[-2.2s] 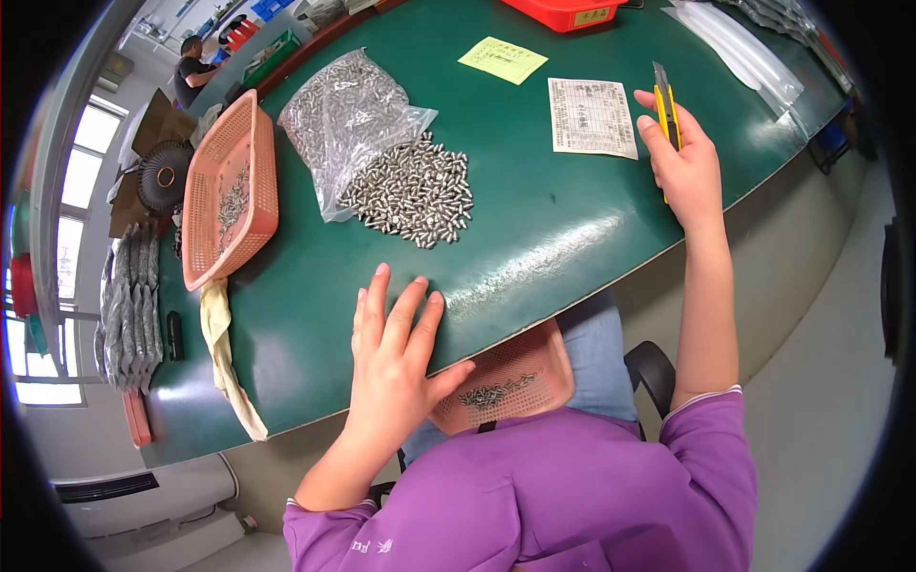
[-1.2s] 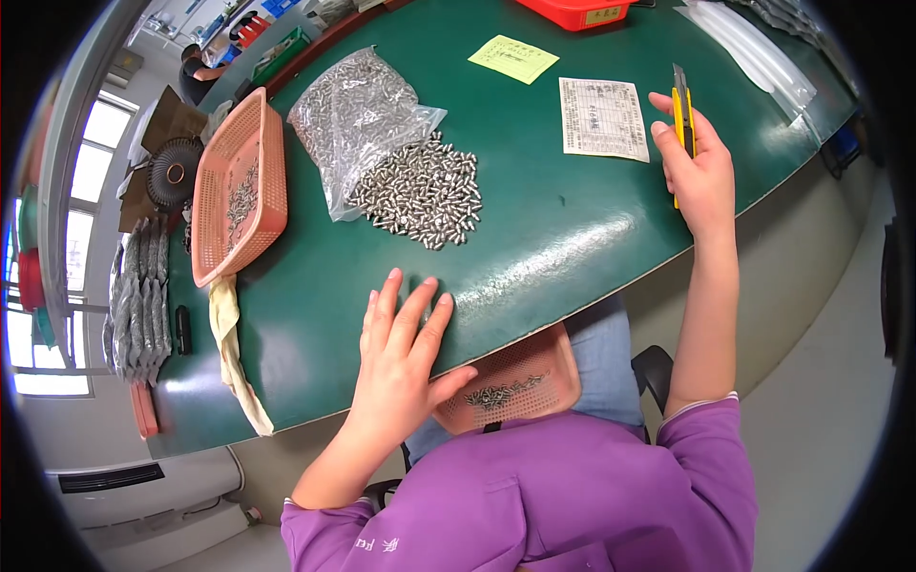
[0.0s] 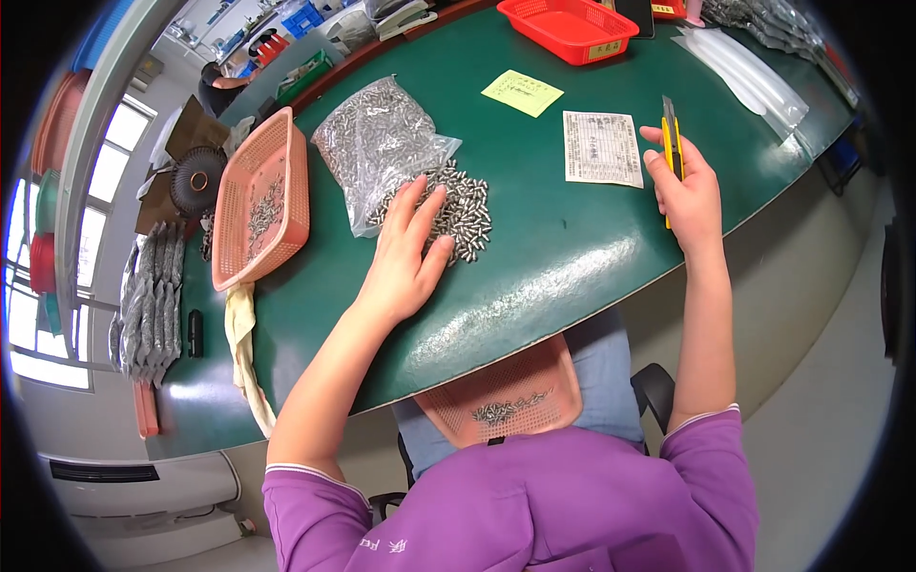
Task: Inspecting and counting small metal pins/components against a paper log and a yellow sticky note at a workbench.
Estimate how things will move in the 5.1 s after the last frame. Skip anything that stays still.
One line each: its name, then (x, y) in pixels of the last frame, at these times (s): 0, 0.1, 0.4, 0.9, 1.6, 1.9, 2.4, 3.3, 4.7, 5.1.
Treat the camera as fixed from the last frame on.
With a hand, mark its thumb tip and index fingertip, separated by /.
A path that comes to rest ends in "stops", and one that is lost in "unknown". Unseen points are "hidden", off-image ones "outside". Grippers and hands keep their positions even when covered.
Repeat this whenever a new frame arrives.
yellow utility knife: (671, 147) (673, 145) (674, 145) (673, 145) (675, 148) (678, 146) (546, 93) (619, 234) (583, 313) (509, 359)
yellow paper note: (521, 93) (521, 93) (521, 93) (521, 93) (521, 93) (521, 93) (523, 91) (529, 256) (488, 308) (488, 308)
pile of loose metal pins: (444, 212) (446, 208) (448, 209) (444, 218) (443, 223) (444, 220) (454, 229) (448, 235) stops
left hand: (448, 246)/(439, 192) (464, 237)/(458, 187) (470, 247)/(469, 204) (466, 277)/(473, 226) (479, 310)/(483, 244) (480, 308)/(483, 242) (439, 267)/(427, 210) (405, 245)/(401, 208) (433, 325)/(423, 315) (456, 343)/(448, 342)
right hand: (646, 151)/(641, 133) (647, 150)/(641, 134) (647, 150)/(642, 134) (648, 151)/(642, 135) (650, 152)/(645, 136) (651, 149)/(645, 135) (542, 119)/(555, 94) (600, 244)/(584, 225) (576, 332)/(551, 299) (518, 382)/(497, 330)

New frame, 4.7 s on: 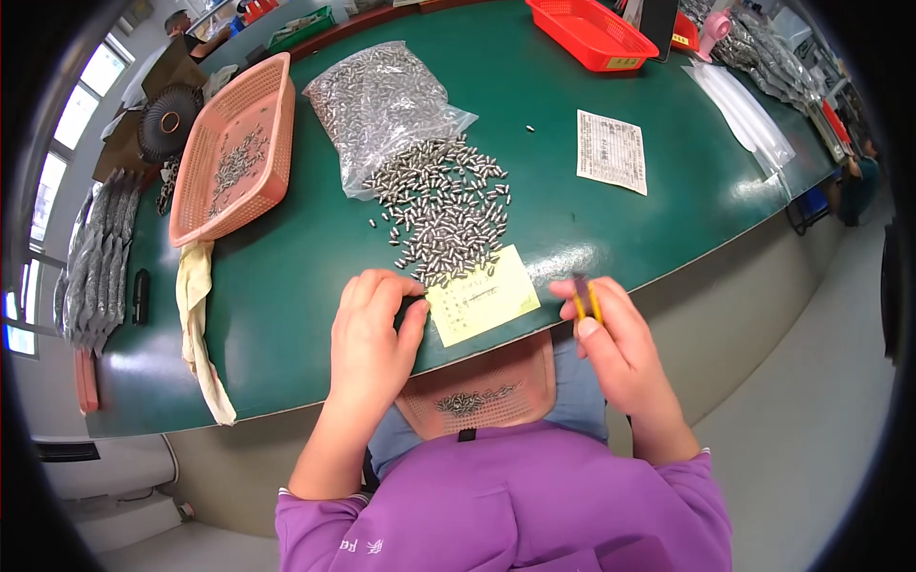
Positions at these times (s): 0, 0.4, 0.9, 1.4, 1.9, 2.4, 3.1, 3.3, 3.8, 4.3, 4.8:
yellow utility knife: (585, 306) (505, 348) (499, 348) (493, 348) (487, 348) hidden hidden hidden hidden hidden (509, 260)
small metal pin: hidden (457, 321) (457, 325) (464, 353) hidden hidden hidden hidden hidden hidden hidden
left hand: (419, 306)/(410, 294) (445, 328)/(439, 325) (446, 330)/(439, 329) (454, 361)/(451, 347) (408, 300)/(403, 292) (444, 330)/(437, 329) (445, 333)/(438, 332) (444, 333)/(437, 331) (447, 334)/(440, 333) (445, 337)/(439, 335) (445, 307)/(451, 250)
right hand: (577, 324)/(555, 289) (510, 372)/(497, 316) (504, 378)/(482, 325) (503, 377)/(479, 325) (502, 374)/(482, 323) (501, 379)/(479, 325) (503, 384)/(480, 330) (505, 384)/(481, 328) (507, 384)/(481, 328) (505, 385)/(475, 331) (511, 290)/(504, 230)

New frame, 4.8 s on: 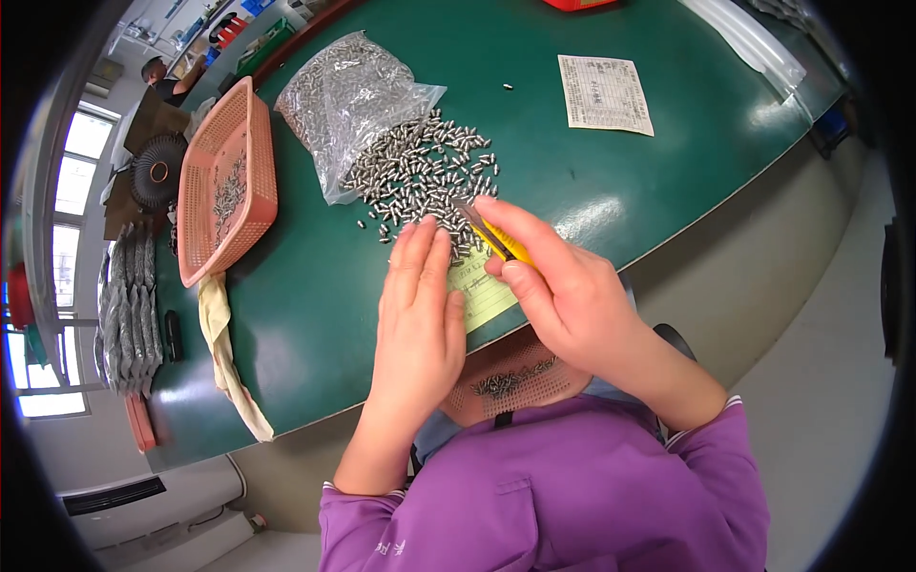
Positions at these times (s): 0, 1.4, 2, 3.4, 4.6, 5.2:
yellow utility knife: (499, 240) (500, 331) hidden hidden hidden hidden
left hand: (450, 297)/(444, 237) (451, 315)/(441, 313) (451, 321)/(444, 322) (457, 340)/(450, 334) (449, 323)/(443, 325) (436, 307)/(428, 304)
right hand: (508, 272)/(486, 208) (524, 357)/(488, 308) (521, 369)/(485, 318) (517, 365)/(483, 312) (521, 368)/(481, 317) (517, 361)/(485, 315)

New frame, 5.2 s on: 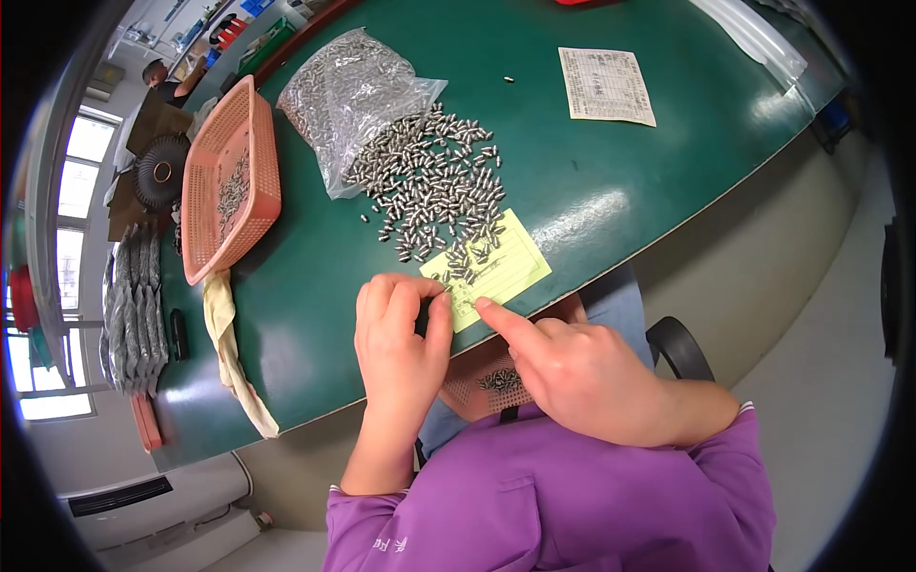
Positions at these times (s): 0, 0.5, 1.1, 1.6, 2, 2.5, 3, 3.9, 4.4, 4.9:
small metal pin: (445, 287) (463, 305) (467, 307) hidden hidden hidden hidden hidden hidden hidden
small metal pin: hidden hidden hidden (429, 300) (463, 304) (464, 307) hidden hidden hidden hidden
left hand: (441, 301)/(433, 297) (453, 316)/(447, 318) (455, 317)/(449, 321) (426, 316)/(419, 305) (451, 315)/(442, 311) (455, 318)/(444, 315) (464, 347)/(457, 331) (453, 316)/(444, 314) (457, 329)/(447, 323) (444, 286)/(435, 282)

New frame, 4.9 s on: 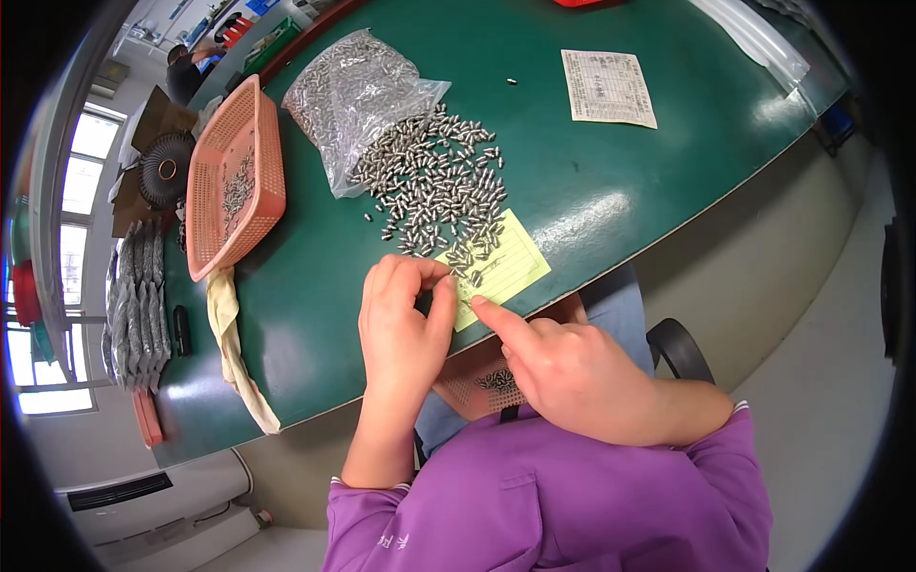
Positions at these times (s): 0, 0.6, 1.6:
left hand: (446, 284)/(438, 281) (451, 314)/(445, 315) (462, 287)/(459, 288)
right hand: (514, 353)/(484, 306) (519, 356)/(486, 304) (534, 337)/(504, 288)

